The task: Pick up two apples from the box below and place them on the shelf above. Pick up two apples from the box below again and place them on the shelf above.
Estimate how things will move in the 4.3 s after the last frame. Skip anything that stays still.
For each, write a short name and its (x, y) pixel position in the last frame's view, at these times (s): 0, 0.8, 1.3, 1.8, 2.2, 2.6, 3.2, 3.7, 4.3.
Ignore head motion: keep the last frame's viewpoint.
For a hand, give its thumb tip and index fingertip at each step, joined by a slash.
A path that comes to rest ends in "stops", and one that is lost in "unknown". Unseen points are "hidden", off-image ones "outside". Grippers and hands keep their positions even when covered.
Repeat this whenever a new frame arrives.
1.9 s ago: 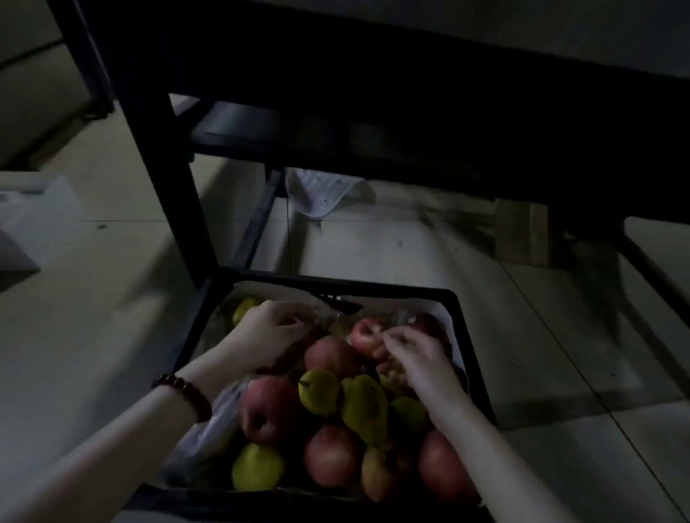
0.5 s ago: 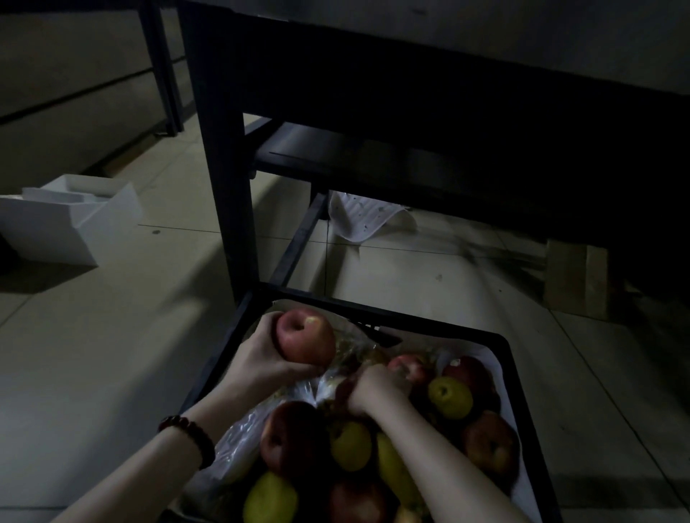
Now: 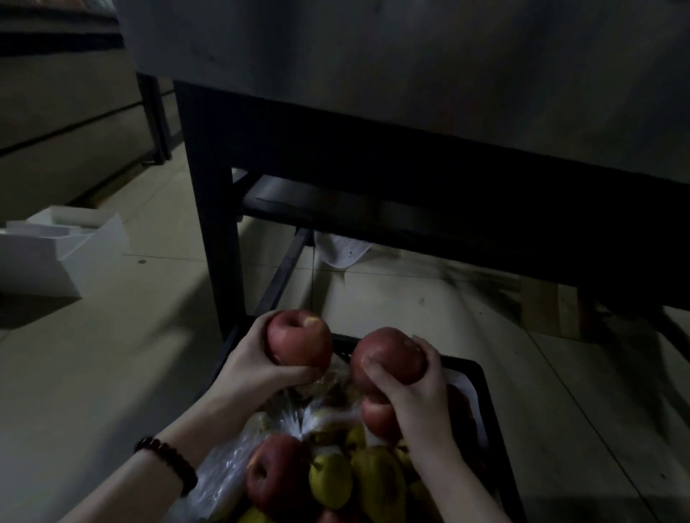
red apple with yellowish top: (299, 340) outside outside outside outside stops
pinkish red apple: (387, 361) hidden outside outside outside stops
dark red apple: (278, 472) (278, 472) (278, 472) (278, 472) (278, 472) (278, 472) (278, 472) (278, 472) (288, 424)

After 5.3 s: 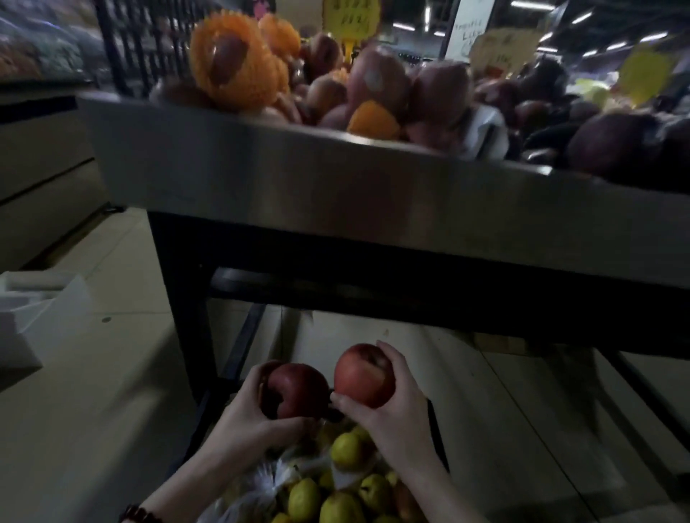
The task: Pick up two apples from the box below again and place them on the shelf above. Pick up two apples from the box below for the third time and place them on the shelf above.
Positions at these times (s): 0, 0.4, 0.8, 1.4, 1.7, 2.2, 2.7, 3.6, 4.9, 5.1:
dark red apple: (295, 393) (287, 207) outside (331, 17) (328, 38) (321, 92) stops
bright red apple: (364, 375) (443, 122) outside outside (436, 34) (390, 106) (400, 107) stops
left hand: (314, 433)/(290, 365) (327, 182)/(290, 118) outside outside (376, 3)/outside (341, 82)/(306, 37) (338, 77)/(304, 40) (382, 31)/(404, 34) outside outside
right hand: (329, 401)/(371, 338) (403, 90)/(446, 69) outside outside (414, 25)/(436, 10) (363, 117)/(388, 107) (369, 73)/(397, 56) (467, 49)/(451, 59) (401, 502)/(387, 515) (405, 513)/outside

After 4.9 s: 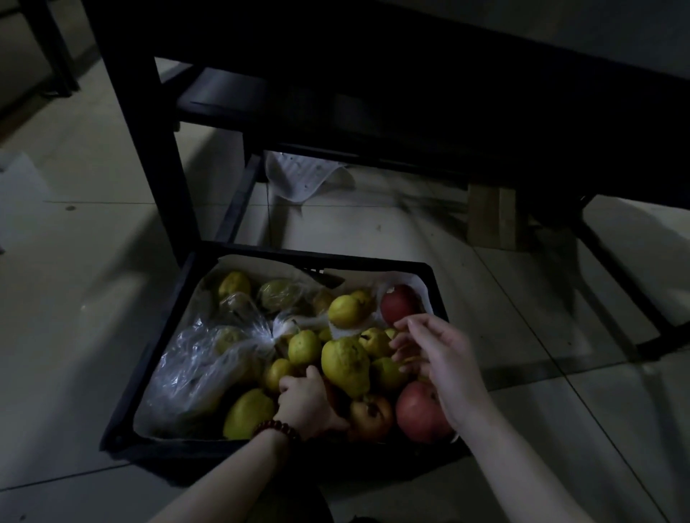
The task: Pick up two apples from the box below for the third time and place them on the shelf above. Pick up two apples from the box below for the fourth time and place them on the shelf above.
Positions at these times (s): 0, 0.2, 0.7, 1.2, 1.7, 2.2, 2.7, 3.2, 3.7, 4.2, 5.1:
red apple with yellow patch: (329, 399) (327, 394) (325, 320) (350, 309) (354, 294) outside hidden outside outside outside outside
deep red apple with sticker: (400, 305) (400, 305) (400, 305) (393, 297) (406, 283) outside hidden outside outside outside outside
left hand: (352, 427)/(311, 381) (338, 420)/(313, 378) (343, 352)/(316, 295) (367, 346)/(343, 290) (371, 337)/(349, 274) outside unknown
right hand: (409, 322)/(394, 332) (412, 335)/(398, 345) (418, 327)/(415, 323) (377, 307)/(414, 279) (381, 300)/(420, 264) outside unknown

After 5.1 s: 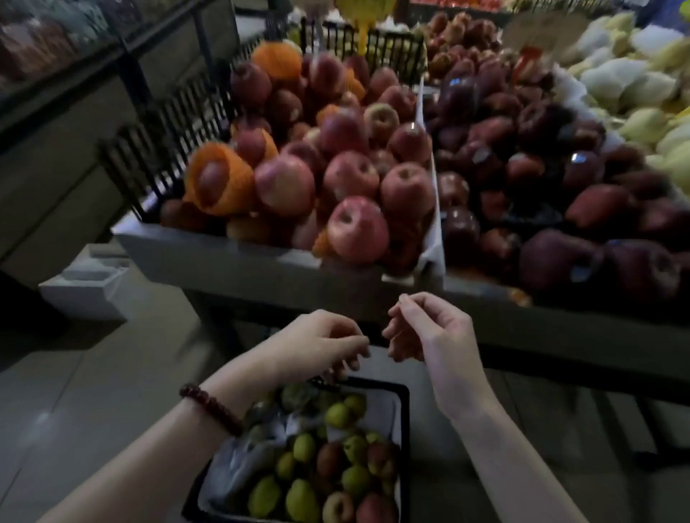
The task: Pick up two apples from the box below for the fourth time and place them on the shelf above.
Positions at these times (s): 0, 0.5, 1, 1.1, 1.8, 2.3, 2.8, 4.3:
small orange-red apple: (330, 460) (330, 460) (328, 455) (328, 454) (325, 446) (320, 443) (315, 423) (336, 105)
red and yellow apple: (382, 458) (382, 458) (382, 458) (382, 458) (377, 459) (378, 452) (367, 440) (407, 114)
left hand: (370, 338)/(370, 356) (331, 466)/(339, 464) (327, 480)/(340, 438) (328, 477)/(343, 436) (328, 473)/(326, 424) (328, 473)/(318, 428) (327, 456)/(312, 399) (358, 121)/(325, 74)
right hand: (402, 297)/(389, 320) (364, 465)/(355, 480) (381, 479)/(371, 490) (382, 481)/(372, 492) (390, 477)/(374, 432) (357, 464)/(385, 436) (341, 452)/(373, 419) (379, 120)/(428, 92)

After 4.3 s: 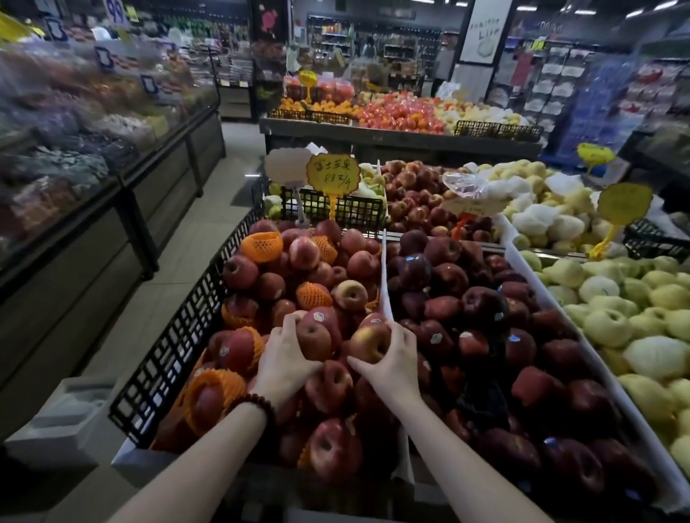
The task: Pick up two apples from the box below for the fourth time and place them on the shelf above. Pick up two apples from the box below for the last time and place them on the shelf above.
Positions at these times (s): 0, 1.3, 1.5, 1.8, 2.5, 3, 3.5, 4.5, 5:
small orange-red apple: (313, 339) (294, 352) stops
left hand: (331, 362)/(303, 316) (313, 445)/(318, 441) outside outside outside outside outside outside outside
right hand: (347, 359)/(385, 322) (380, 476)/(376, 471) outside outside outside outside outside outside outside

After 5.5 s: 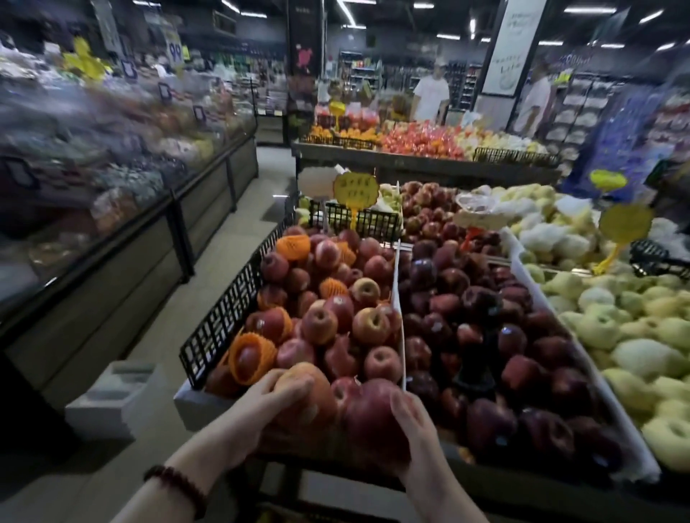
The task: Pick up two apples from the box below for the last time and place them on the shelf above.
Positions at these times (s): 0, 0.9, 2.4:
yellow-orange apple: (302, 397) (280, 277) (289, 286)
large red apple: (376, 417) (314, 281) hidden
left hand: (313, 381)/(312, 381) (292, 290)/(277, 274) (299, 261)/(307, 260)
right hand: (376, 398)/(377, 396) (296, 290)/(328, 262) (368, 272)/(363, 271)

